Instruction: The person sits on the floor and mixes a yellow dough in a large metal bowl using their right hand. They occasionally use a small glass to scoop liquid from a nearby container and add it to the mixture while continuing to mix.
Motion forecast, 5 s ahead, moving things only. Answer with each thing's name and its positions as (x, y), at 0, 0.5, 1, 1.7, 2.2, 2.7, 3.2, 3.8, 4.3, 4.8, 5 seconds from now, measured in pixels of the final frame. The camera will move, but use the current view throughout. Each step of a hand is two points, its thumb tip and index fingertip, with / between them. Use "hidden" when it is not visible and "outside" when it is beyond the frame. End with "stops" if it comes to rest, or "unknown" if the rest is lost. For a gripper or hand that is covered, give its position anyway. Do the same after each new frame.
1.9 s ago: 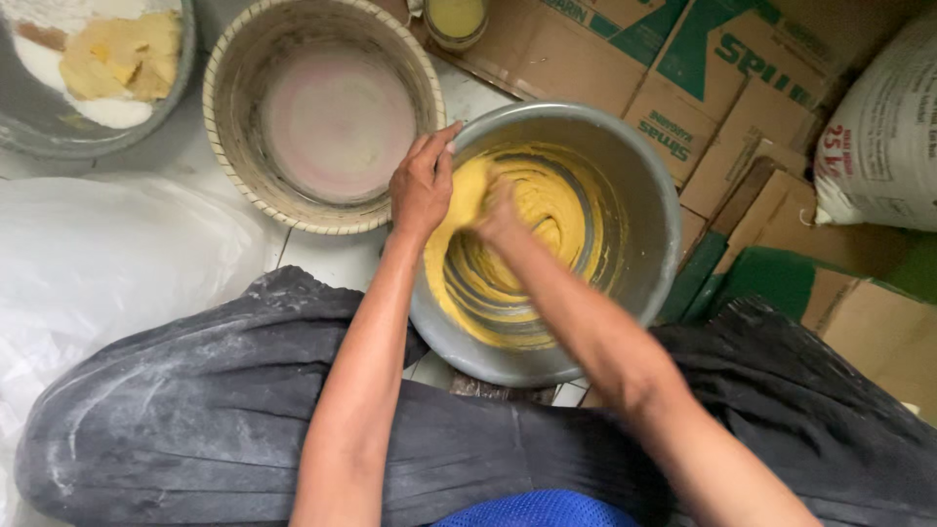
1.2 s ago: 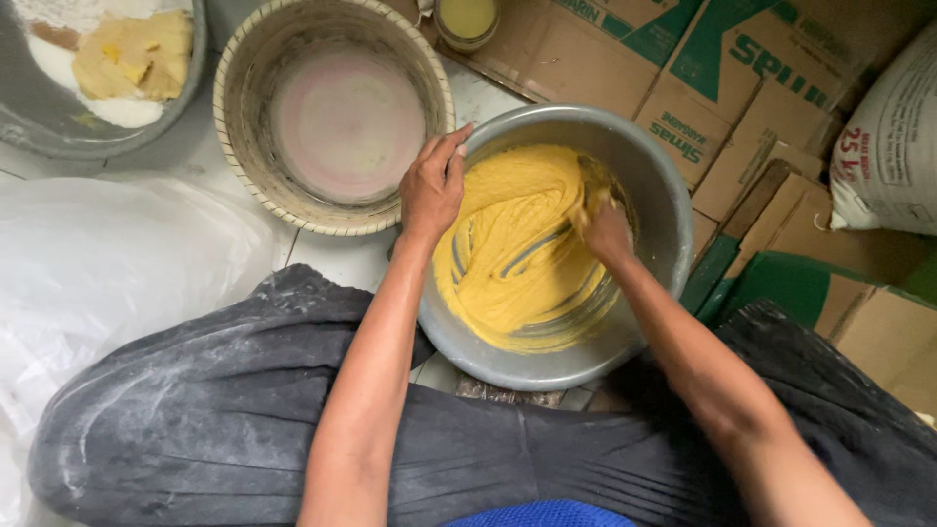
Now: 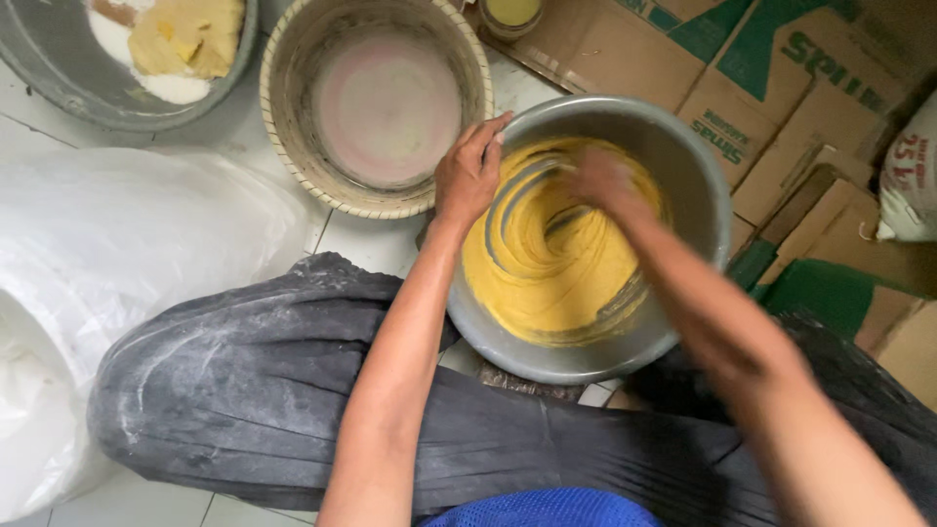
right hand: (556, 179)/(575, 171) (602, 220)/(615, 189) (533, 207)/(530, 200) (522, 180)/(527, 152) (526, 319)/(531, 300) (510, 317)/(503, 285) (490, 265)/(486, 237) (481, 298)/(481, 274) (514, 307)/(504, 291) (596, 275)/(616, 249) (533, 277)/(529, 282)

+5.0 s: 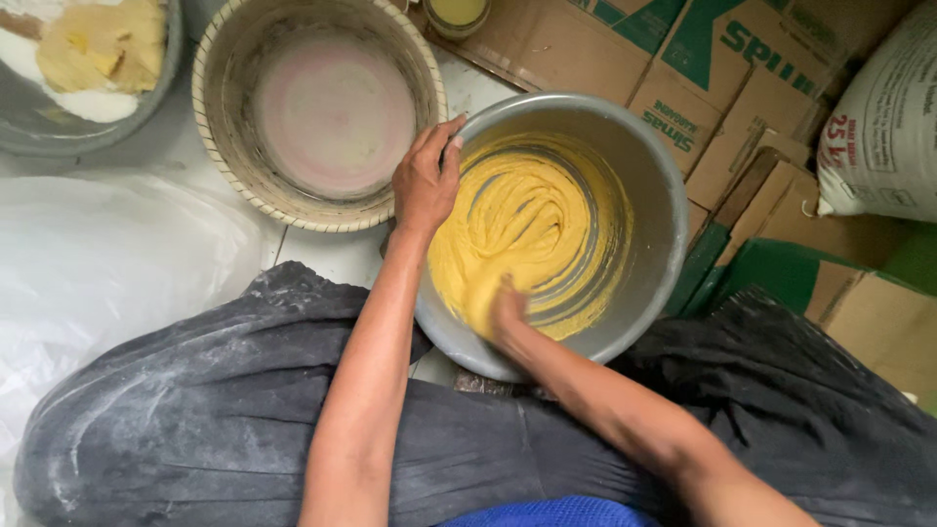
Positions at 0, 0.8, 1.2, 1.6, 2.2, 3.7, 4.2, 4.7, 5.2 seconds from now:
right hand: (503, 272)/(499, 276) (508, 291)/(509, 277) (465, 290)/(469, 261) (501, 208)/(510, 189) (493, 189)/(503, 184) (493, 209)/(491, 197) (467, 261)/(456, 249) (527, 271)/(518, 275) (560, 194)/(579, 186)

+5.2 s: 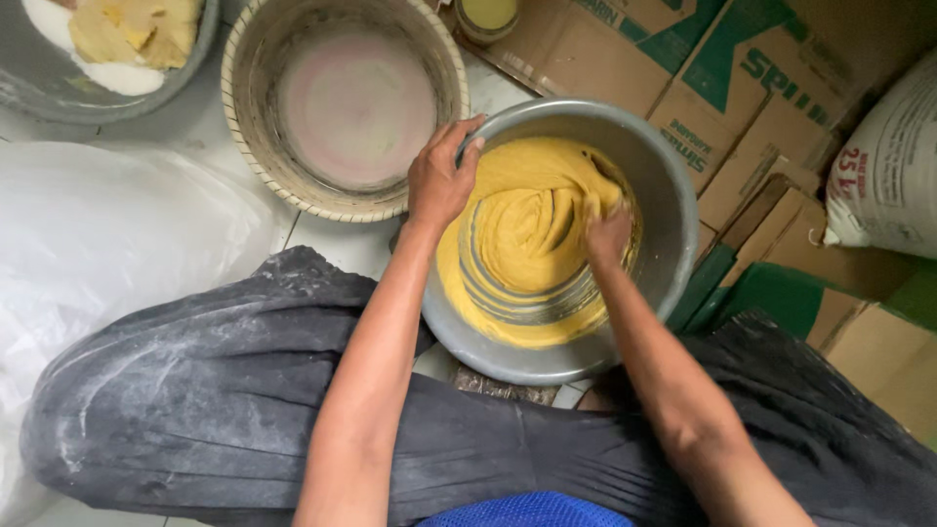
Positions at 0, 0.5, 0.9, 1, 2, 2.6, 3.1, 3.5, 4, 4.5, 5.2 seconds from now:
right hand: (574, 203)/(593, 197) (567, 228)/(581, 222) (525, 292)/(531, 270) (554, 263)/(558, 246) (493, 307)/(493, 284) (503, 319)/(490, 311) (497, 281)/(482, 259) (504, 311)/(497, 287) (583, 230)/(580, 203) (520, 183)/(512, 180) (558, 226)/(578, 208)

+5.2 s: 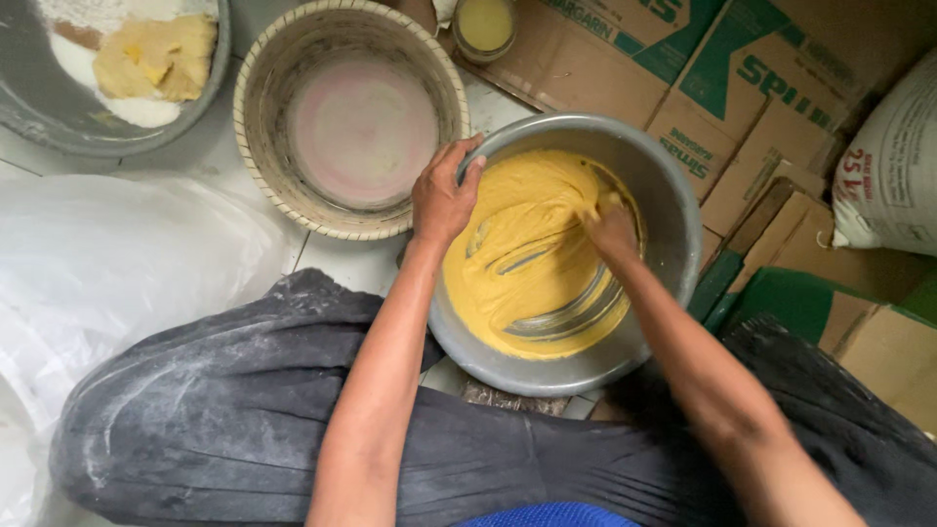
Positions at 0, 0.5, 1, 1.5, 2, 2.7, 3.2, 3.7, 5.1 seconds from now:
right hand: (560, 234)/(580, 215) (563, 245)/(574, 219) (568, 280)/(559, 263) (550, 264)/(551, 251) (495, 281)/(483, 263) (509, 231)/(502, 222) (481, 273)/(508, 256) (523, 272)/(536, 266) (570, 259)/(567, 246)

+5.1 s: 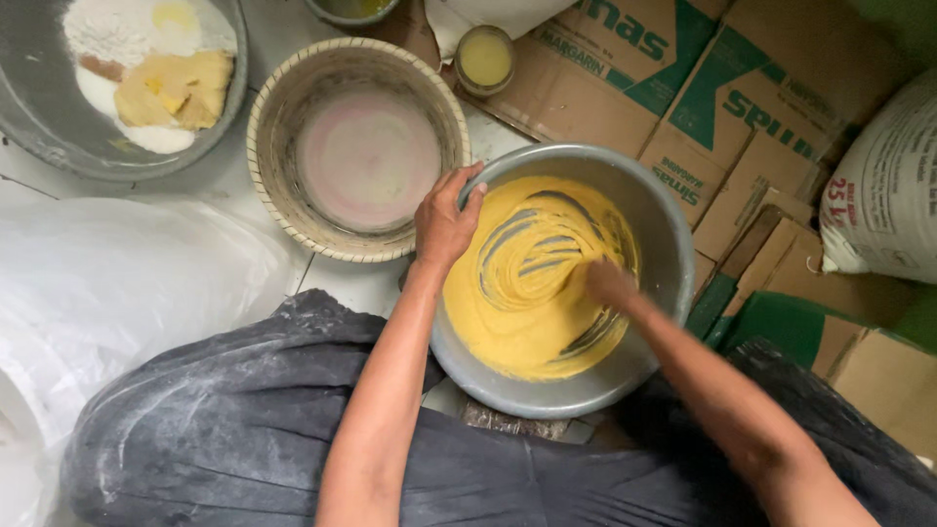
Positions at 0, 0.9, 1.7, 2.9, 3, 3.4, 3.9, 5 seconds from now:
right hand: (569, 283)/(565, 271) (477, 310)/(483, 300) (504, 265)/(498, 241) (495, 250)/(478, 250) (525, 214)/(512, 214) (487, 303)/(515, 282) (502, 270)/(520, 255) (516, 225)/(523, 222)

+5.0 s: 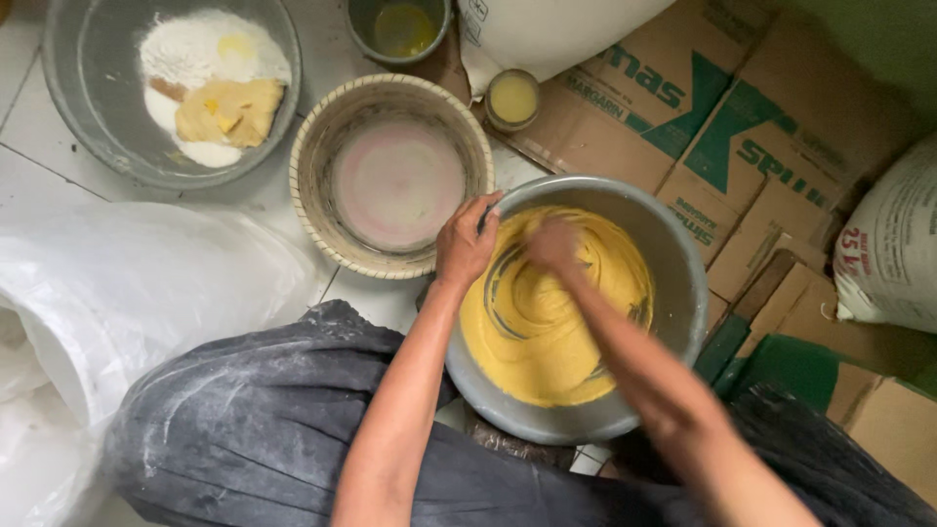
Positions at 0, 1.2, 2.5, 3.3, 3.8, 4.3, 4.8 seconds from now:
large gray mixing bowl: (574, 310) (589, 303) (584, 314) (598, 318) stops
left hand: (496, 209)/(500, 190) (501, 214)/(495, 200) (496, 239)/(496, 192) (541, 234)/(524, 188) (542, 229)/(525, 183) (538, 229)/(520, 184) (537, 229)/(517, 183)
right hand: (535, 250)/(542, 247) (514, 357)/(515, 326) (539, 349)/(546, 333) (594, 316)/(597, 305) (578, 337)/(576, 320) (548, 358)/(553, 344) (502, 338)/(489, 324)

